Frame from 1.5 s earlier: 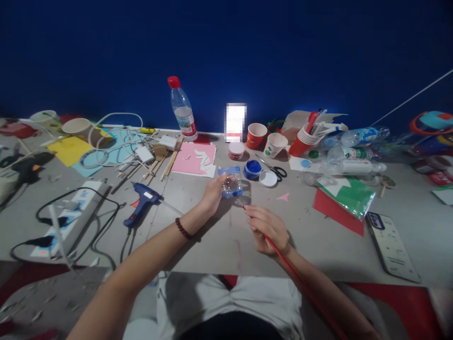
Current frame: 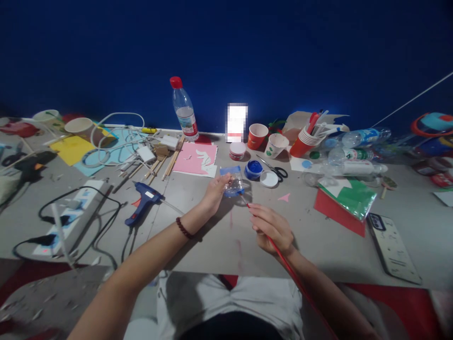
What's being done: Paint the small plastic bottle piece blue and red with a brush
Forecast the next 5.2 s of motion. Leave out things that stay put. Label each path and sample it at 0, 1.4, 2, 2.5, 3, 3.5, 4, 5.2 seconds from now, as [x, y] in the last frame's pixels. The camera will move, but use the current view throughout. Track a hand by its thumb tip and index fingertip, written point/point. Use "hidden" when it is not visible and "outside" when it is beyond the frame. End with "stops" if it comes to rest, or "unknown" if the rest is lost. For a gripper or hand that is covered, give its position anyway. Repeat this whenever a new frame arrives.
long red paintbrush: [284, 260] [301, 248] [306, 238] [298, 252] [297, 251] [305, 234] [306, 233] [314, 229]
right hand: [257, 226]/[248, 223] [261, 217]/[253, 212] [269, 213]/[261, 210] [257, 218]/[250, 214] [254, 221]/[246, 217] [266, 211]/[258, 209] [269, 207]/[261, 206] [269, 207]/[262, 208]

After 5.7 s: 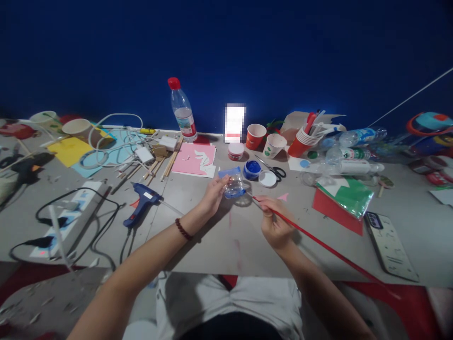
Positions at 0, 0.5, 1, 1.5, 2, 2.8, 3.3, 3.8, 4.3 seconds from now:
long red paintbrush: [307, 235] [301, 247] [306, 234] [301, 241] [305, 234] [316, 223] [310, 231] [315, 228] [311, 235]
right hand: [267, 206]/[258, 205] [260, 219]/[250, 217] [268, 210]/[260, 208] [264, 215]/[255, 214] [262, 212]/[255, 210] [270, 204]/[263, 205] [264, 210]/[257, 210] [268, 205]/[261, 206] [264, 212]/[257, 211]

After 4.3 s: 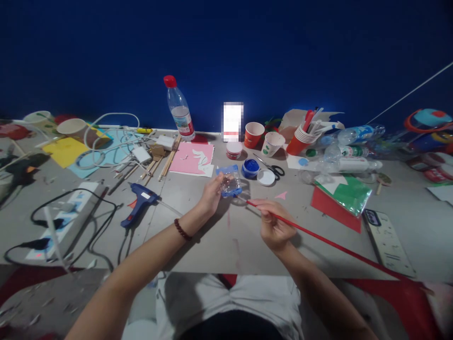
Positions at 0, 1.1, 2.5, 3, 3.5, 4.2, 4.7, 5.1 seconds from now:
long red paintbrush: [309, 233] [290, 256] [296, 250] [289, 253] [300, 236] [306, 228] [300, 231] [295, 237]
left hand: [224, 171]/[230, 177] [231, 177]/[230, 179] [230, 175]/[225, 180] [233, 176]/[225, 180] [230, 174]/[224, 180] [226, 172]/[228, 179] [229, 174]/[228, 182] [232, 176]/[230, 182]
right hand: [261, 211]/[254, 210] [243, 221]/[237, 216] [252, 215]/[244, 213] [242, 221]/[236, 218] [257, 209]/[248, 209] [264, 204]/[255, 204] [260, 208]/[250, 207] [254, 213]/[243, 212]

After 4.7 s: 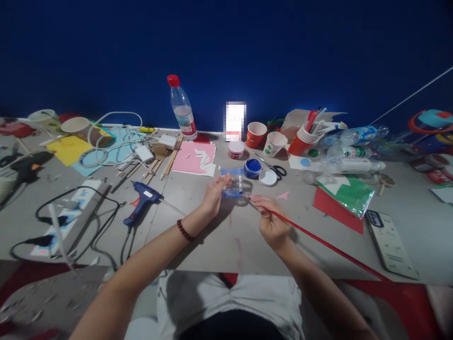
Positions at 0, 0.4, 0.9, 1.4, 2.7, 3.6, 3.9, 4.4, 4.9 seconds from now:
long red paintbrush: [304, 230] [298, 237] [319, 225] [320, 222] [308, 224] [319, 200] [317, 202] [320, 207] [328, 211]
right hand: [263, 207]/[253, 207] [257, 212]/[246, 211] [276, 207]/[266, 206] [275, 202]/[266, 201] [262, 211]/[253, 210] [280, 194]/[280, 199] [277, 195]/[274, 200] [275, 197]/[269, 200] [283, 196]/[277, 198]

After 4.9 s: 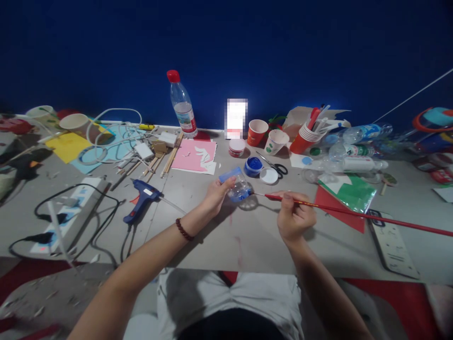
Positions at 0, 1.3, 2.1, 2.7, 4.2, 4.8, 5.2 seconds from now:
small clear plastic bottle piece with blue paint: [237, 186] [238, 188] [237, 187] [236, 186] [242, 192] [248, 195] [236, 182]
long red paintbrush: [331, 210] [299, 242] [319, 231] [300, 257] [278, 217] [293, 210] [308, 195]
left hand: [238, 177]/[236, 180] [241, 178]/[237, 181] [238, 178]/[235, 179] [239, 178]/[236, 180] [246, 192]/[243, 182] [239, 196]/[245, 181] [225, 175]/[236, 174]
right hand: [285, 195]/[278, 196] [253, 216]/[246, 217] [274, 204]/[269, 202] [256, 215]/[252, 216] [249, 199]/[262, 190] [262, 192]/[266, 188] [291, 181]/[281, 176]

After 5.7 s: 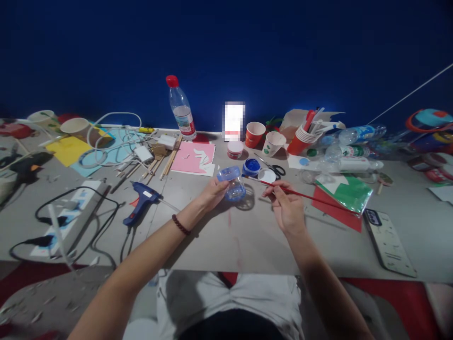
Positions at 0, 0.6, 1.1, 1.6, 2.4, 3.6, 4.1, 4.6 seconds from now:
long red paintbrush: [302, 195] [299, 190] [301, 193] [315, 195] [311, 230] [323, 215] [311, 240] [303, 240]
left hand: [229, 181]/[235, 176] [222, 179]/[237, 178] [222, 172]/[233, 176] [220, 170]/[232, 176] [230, 175]/[235, 180] [234, 175]/[234, 180] stops
right hand: [274, 186]/[272, 186] [278, 186]/[270, 190] [271, 189]/[265, 193] [278, 187]/[270, 190] [259, 208]/[253, 212] [273, 197]/[266, 201] [261, 211]/[254, 215] [254, 210]/[246, 215]

